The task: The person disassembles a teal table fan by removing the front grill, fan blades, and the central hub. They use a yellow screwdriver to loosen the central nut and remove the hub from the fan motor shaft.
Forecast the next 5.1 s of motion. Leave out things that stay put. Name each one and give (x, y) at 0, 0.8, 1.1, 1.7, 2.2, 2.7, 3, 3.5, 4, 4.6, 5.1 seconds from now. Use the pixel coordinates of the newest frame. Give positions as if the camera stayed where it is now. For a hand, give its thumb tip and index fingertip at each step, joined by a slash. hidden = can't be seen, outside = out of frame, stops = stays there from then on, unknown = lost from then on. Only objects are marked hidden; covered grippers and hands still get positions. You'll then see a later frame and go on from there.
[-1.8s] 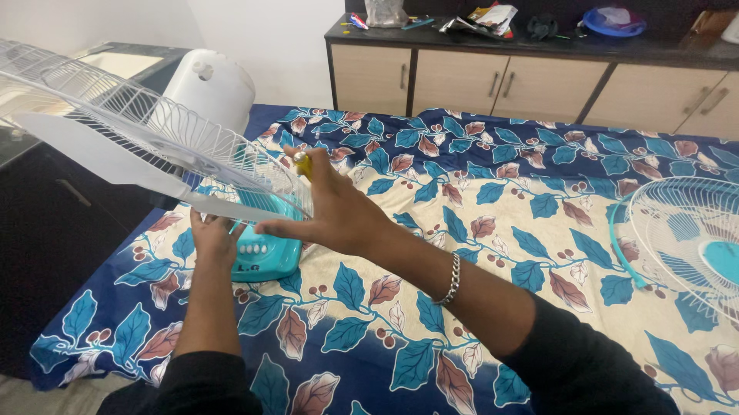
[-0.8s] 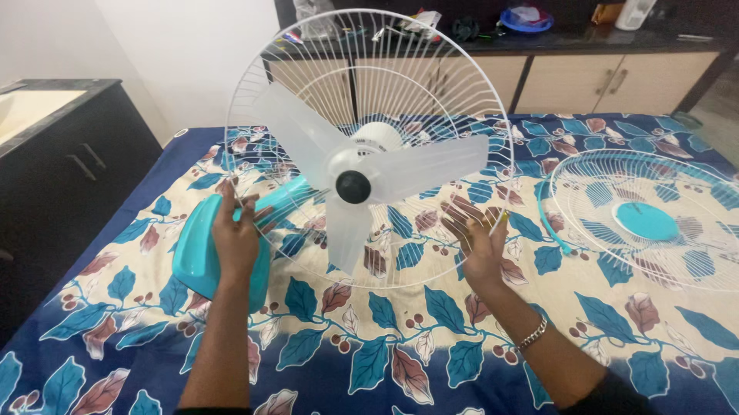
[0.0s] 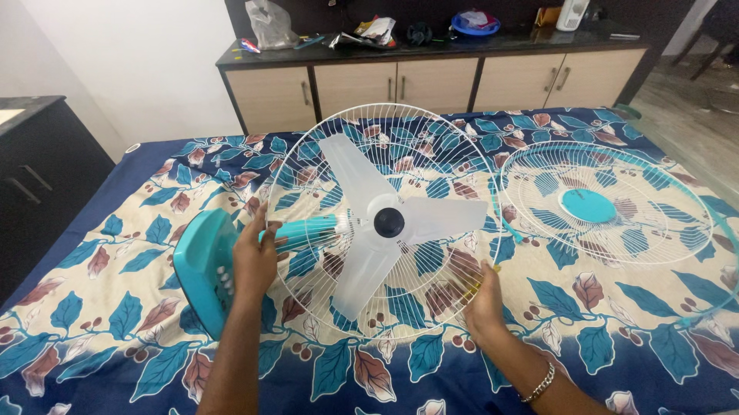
yellow screwdriver: (478, 284) (513, 271) (516, 294) stops
left hand: (273, 230)/(267, 202) (362, 230)/(358, 201) (401, 223)/(408, 201) (390, 241)/(397, 222) (395, 237)/(394, 220) (403, 238)/(371, 219) (408, 228)/(374, 220) (405, 237)/(380, 219) (400, 239)/(384, 214) (400, 236)/(381, 211) (402, 235)/(376, 227)
right hand: (484, 266)/(463, 264) (507, 270)/(516, 255) (490, 207)/(499, 202) (416, 207)/(427, 205) (419, 220)/(434, 224) (404, 263)/(430, 213) (425, 264)/(431, 211) (430, 203)/(441, 184) (404, 203)/(388, 177) (417, 261)/(430, 260) (419, 270)/(432, 273)

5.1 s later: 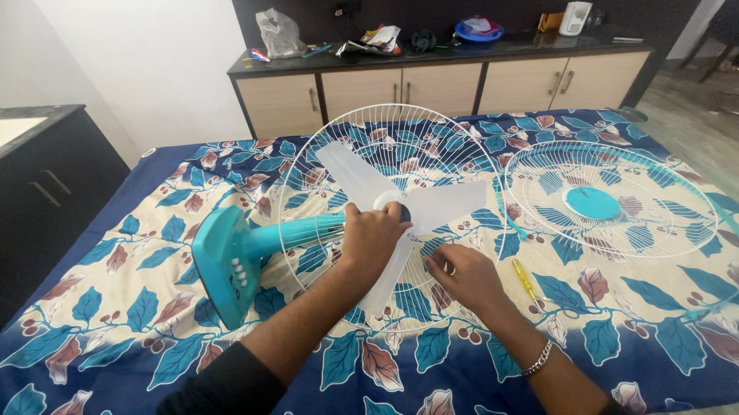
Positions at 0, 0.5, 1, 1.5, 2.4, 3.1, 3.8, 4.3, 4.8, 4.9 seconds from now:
black round blade cap: (398, 213) (399, 214) (397, 214) (397, 221) (391, 218) (394, 216) (389, 218) (385, 232) hidden hidden
left hand: (409, 228)/(384, 220) (398, 228)/(388, 210) (388, 233)/(411, 219) (407, 250)/(417, 195) (333, 276)/(314, 242) (334, 282)/(317, 252) stops
right hand: (426, 261)/(439, 265) (407, 275)/(423, 264) (407, 277)/(422, 280) (455, 239)/(460, 226) (387, 231)/(398, 211) (389, 230)/(413, 205) (384, 241)/(391, 205) (400, 231)/(420, 212) (379, 354)/(358, 329) (376, 341)/(365, 318)

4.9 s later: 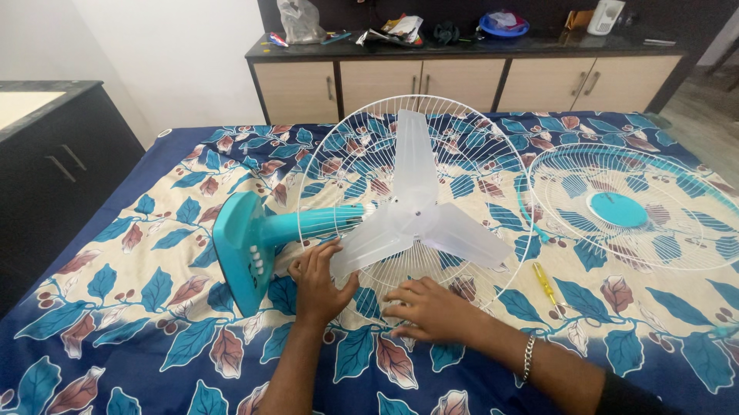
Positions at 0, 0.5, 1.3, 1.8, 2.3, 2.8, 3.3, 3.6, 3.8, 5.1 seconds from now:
black round blade cap: hidden hidden (532, 246) (620, 226) (608, 241) stops
left hand: (355, 277)/(339, 248) (363, 280)/(339, 246) (439, 241)/(431, 210) (496, 222)/(493, 204) (509, 216)/(503, 193) (410, 183)/(389, 158) (409, 220)/(384, 200) (414, 223)/(395, 209) (414, 221)/(396, 210) (417, 218)/(402, 206)
right hand: (393, 336)/(382, 313) (442, 318)/(440, 290) (528, 265)/(527, 234) (613, 246)/(617, 232) (600, 248)/(603, 241) (572, 209)/(579, 206) (424, 220)/(439, 189) (420, 217)/(433, 189) (429, 213)/(437, 189) (444, 224)/(452, 217)

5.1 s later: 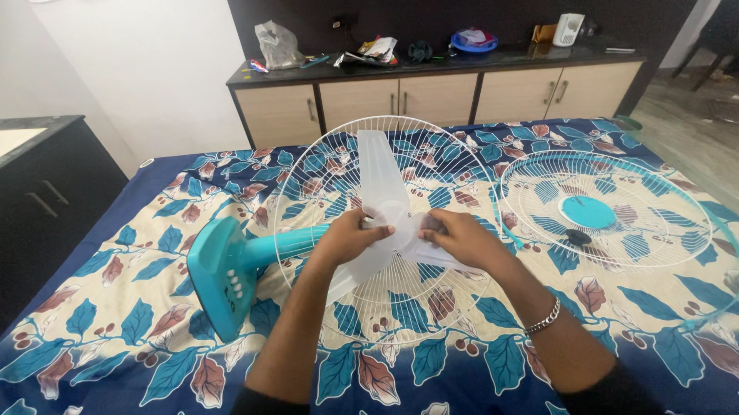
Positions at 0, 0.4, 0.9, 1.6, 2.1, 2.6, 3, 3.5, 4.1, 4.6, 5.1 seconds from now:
translucent three-blade fan propeller: (390, 227) (397, 222) (523, 175) (620, 199) (614, 206) (599, 212) stops
left hand: (392, 232)/(379, 221) (391, 220)/(380, 210) (401, 191)/(393, 181) (398, 236)/(396, 218) (392, 237)/(393, 223) (392, 244)/(393, 217) (393, 247)/(394, 214) (293, 255)/(263, 223) (282, 259)/(271, 234) (312, 258)/(288, 230) (395, 260)/(396, 225)
right hand: (419, 236)/(427, 229) (436, 243)/(438, 230) (557, 218)/(550, 220) (632, 225)/(636, 222) (609, 227)/(637, 216) (491, 211)/(503, 195) (435, 219)/(442, 198) (394, 232)/(391, 219) (390, 229)/(391, 220) (392, 240)/(392, 230) (394, 243)/(396, 235)

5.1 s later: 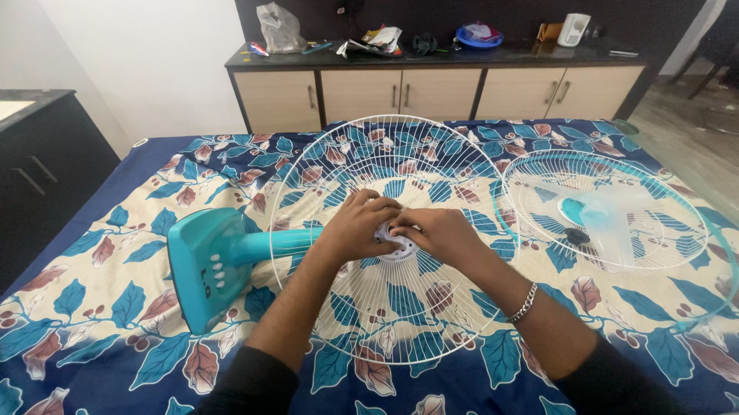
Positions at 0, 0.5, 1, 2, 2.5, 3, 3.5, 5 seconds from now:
left hand: (397, 251)/(399, 216) (397, 247)/(399, 213) (396, 247)/(397, 212) (396, 240)/(393, 209) (398, 235)/(390, 209) (392, 245)/(391, 215) (382, 246)/(393, 221) (392, 248)/(400, 209)
right hand: (398, 234)/(399, 226) (393, 232)/(398, 226) (392, 230)/(397, 224) (389, 223)/(387, 216) (388, 220)/(387, 213) (391, 226)/(388, 218) (389, 233)/(388, 228) (390, 231)/(391, 226)

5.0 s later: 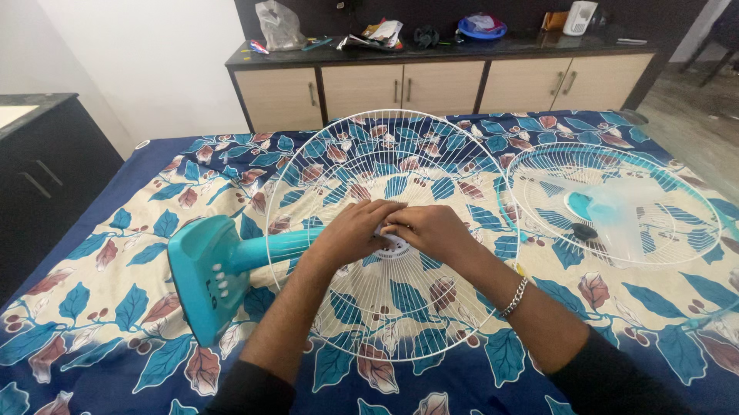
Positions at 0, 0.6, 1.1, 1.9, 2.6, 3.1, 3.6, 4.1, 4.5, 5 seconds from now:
left hand: (394, 250)/(401, 210) (394, 246)/(393, 221) (399, 254)/(395, 219) (398, 239)/(391, 210) (403, 237)/(383, 215) (397, 247)/(396, 219) (404, 233)/(378, 215) (385, 242)/(395, 214) (400, 241)/(390, 215) (393, 250)/(397, 214)

